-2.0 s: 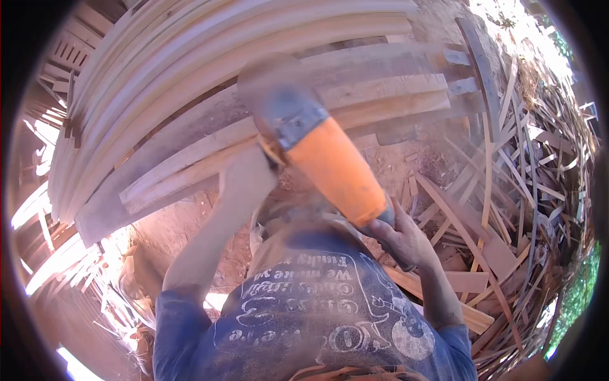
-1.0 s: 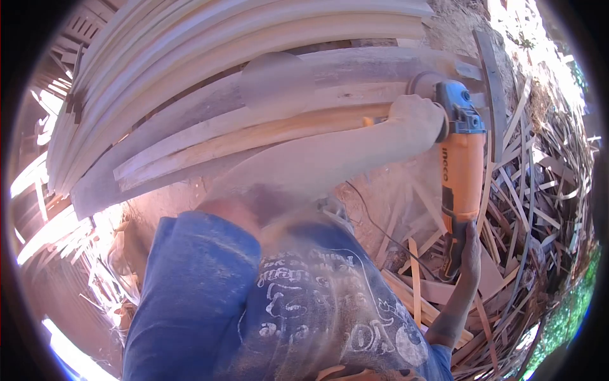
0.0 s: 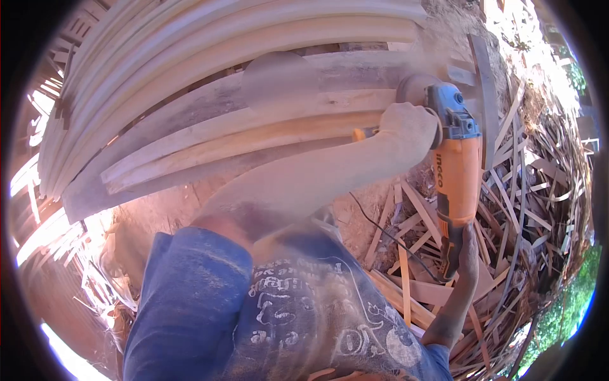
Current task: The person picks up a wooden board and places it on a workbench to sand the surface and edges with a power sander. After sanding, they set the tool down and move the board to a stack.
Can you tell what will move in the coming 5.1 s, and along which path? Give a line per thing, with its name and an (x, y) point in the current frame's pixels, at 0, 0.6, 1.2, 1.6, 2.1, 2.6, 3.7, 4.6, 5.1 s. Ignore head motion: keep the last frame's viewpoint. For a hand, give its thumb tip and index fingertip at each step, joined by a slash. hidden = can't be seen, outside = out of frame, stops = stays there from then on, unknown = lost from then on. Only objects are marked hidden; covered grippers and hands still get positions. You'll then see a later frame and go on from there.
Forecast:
orange power sander: (459, 174) (283, 161) (451, 179) (428, 181) (355, 183) (464, 182) (429, 166) (244, 172) (411, 183)
left hand: (418, 136)/(417, 131) (237, 163)/(232, 155) (412, 148)/(410, 147) (380, 150)/(377, 142) (297, 176)/(292, 168) (431, 140)/(433, 135) (377, 135)/(371, 129) (202, 172)/(193, 166) (351, 151)/(352, 146)
right hand: (468, 226)/(456, 221) (336, 221)/(353, 188) (461, 232)/(453, 222) (442, 233)/(429, 226) (390, 238)/(392, 212) (469, 230)/(450, 233) (448, 221)/(436, 212) (298, 221)/(318, 191) (425, 239)/(415, 232)

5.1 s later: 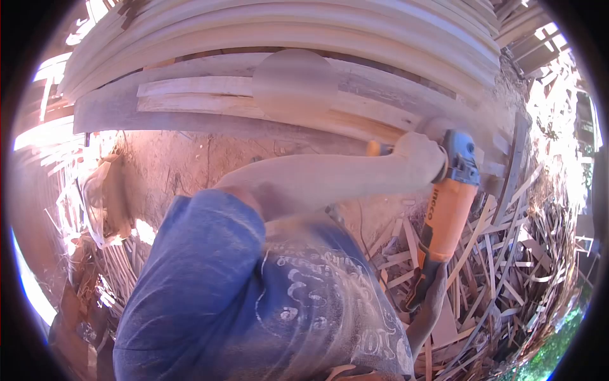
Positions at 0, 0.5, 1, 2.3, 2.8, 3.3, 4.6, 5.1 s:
orange power sander: (450, 211) (324, 149) (153, 113) (139, 111) (228, 153) (156, 114) (162, 122) (130, 151)
left hand: (421, 168)/(421, 165) (271, 116)/(273, 112) (133, 115)/(132, 111) (122, 113)/(122, 110) (207, 109)/(211, 107) (140, 105)/(141, 99) (141, 117)/(145, 113) (117, 157)/(118, 158)
right hand: (442, 262)/(431, 257) (337, 216)/(348, 210) (160, 151)/(183, 138) (139, 141)/(165, 128) (233, 214)/(241, 218) (148, 151)/(175, 147) (161, 164)/(185, 160) (130, 177)/(160, 157)

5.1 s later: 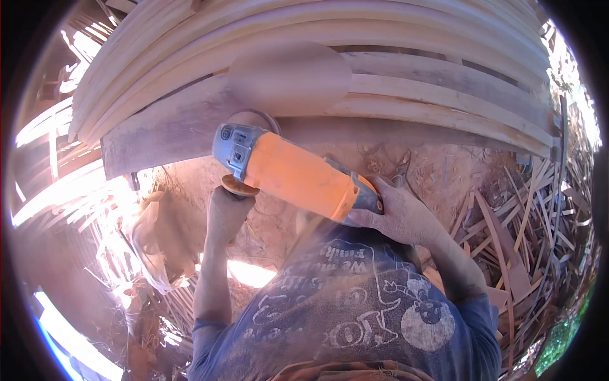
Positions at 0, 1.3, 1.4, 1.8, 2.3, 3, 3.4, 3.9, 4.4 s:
orange power sander: (297, 178) (330, 173) (299, 169) (422, 206) (315, 182) (430, 205) (300, 174) (453, 191) (529, 206)
left hand: (252, 192)/(248, 194) (285, 173)/(271, 174) (260, 173)/(247, 174) (375, 181)/(372, 176) (276, 176)/(264, 170) (384, 176)/(386, 168) (258, 173)/(248, 174) (415, 181)/(404, 174) (517, 189)/(510, 182)
right hand: (353, 215)/(367, 178) (383, 221)/(391, 193) (356, 214)/(367, 189) (427, 252)/(424, 243) (357, 231)/(372, 205) (429, 258)/(423, 249) (350, 224)/(365, 198) (473, 242)/(475, 218) (527, 242)/(519, 235)

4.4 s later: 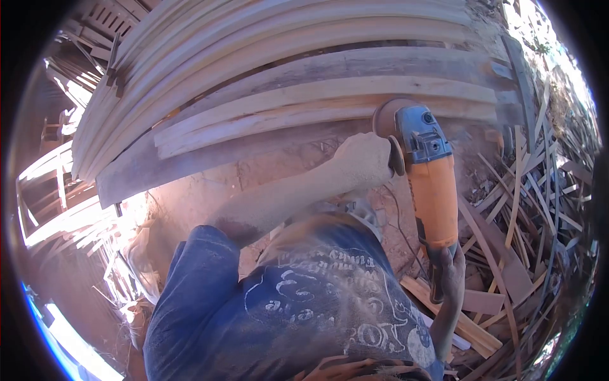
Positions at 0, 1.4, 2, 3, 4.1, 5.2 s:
orange power sander: (433, 193) (326, 179) (409, 184) (346, 178) (283, 179) (320, 180)
left hand: (384, 173)/(376, 166) (271, 181)/(269, 177) (350, 172)/(343, 169) (293, 182)/(286, 177) (242, 181)/(236, 180) (273, 176)/(266, 174)
right hand: (441, 247)/(442, 236) (362, 230)/(377, 212) (428, 239)/(430, 225) (382, 232)/(393, 210) (317, 227)/(342, 197) (352, 234)/(372, 211)

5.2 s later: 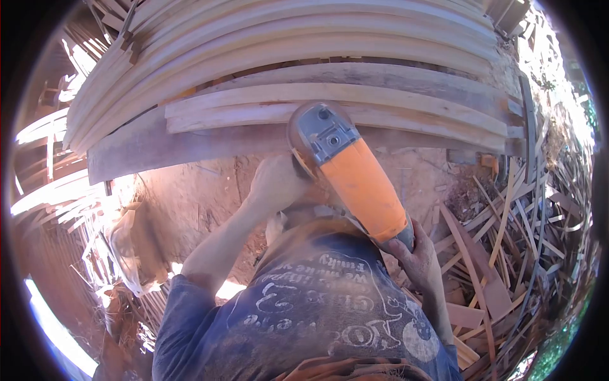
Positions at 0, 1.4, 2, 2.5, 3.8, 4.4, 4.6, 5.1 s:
orange power sander: (361, 187) (373, 188) (405, 196) (310, 175) (421, 189) (493, 204) (513, 208) (445, 192)
left hand: (313, 176)/(302, 172) (323, 174)/(311, 173) (353, 172)/(342, 171) (267, 172)/(257, 168) (383, 178)/(369, 170) (469, 181)/(461, 178) (496, 183)/(493, 179) (411, 177)/(399, 171)
right hand: (388, 241)/(401, 221) (398, 245)/(413, 224) (417, 251)/(420, 237) (344, 230)/(367, 203) (446, 242)/(451, 219) (497, 249)/(496, 236) (513, 247)/(506, 240) (470, 238)/(470, 218)

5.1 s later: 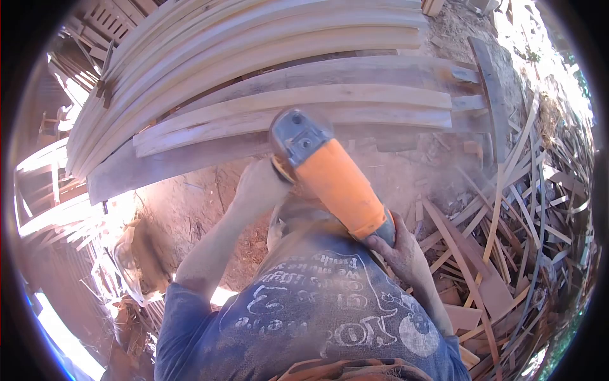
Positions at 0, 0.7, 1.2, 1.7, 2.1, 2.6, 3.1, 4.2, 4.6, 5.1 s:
orange power sander: (339, 186) (450, 196) (284, 182) (402, 192) (458, 193) (236, 188) (192, 225) (205, 216) (191, 213) (276, 164)
long pale wooden board: (293, 101) (293, 101) (293, 101) (293, 101) (293, 101) (293, 101) (291, 107) (316, 98) (322, 94) (322, 94)
left hand: (295, 175)/(286, 171) (412, 164)/(415, 163) (249, 179)/(245, 177) (351, 172)/(350, 173) (422, 162)/(423, 160) (205, 203)/(204, 202) (176, 258)/(177, 257) (185, 254)/(184, 249) (167, 242)/(169, 242) (227, 174)/(223, 174)
right hand: (372, 238)/(388, 213) (445, 248)/(445, 239) (323, 230)/(345, 201) (415, 245)/(423, 228) (457, 247)/(455, 240) (264, 228)/(291, 200) (278, 128)/(268, 88) (306, 119)/(306, 87) (217, 209)/(241, 204) (325, 217)/(342, 204)

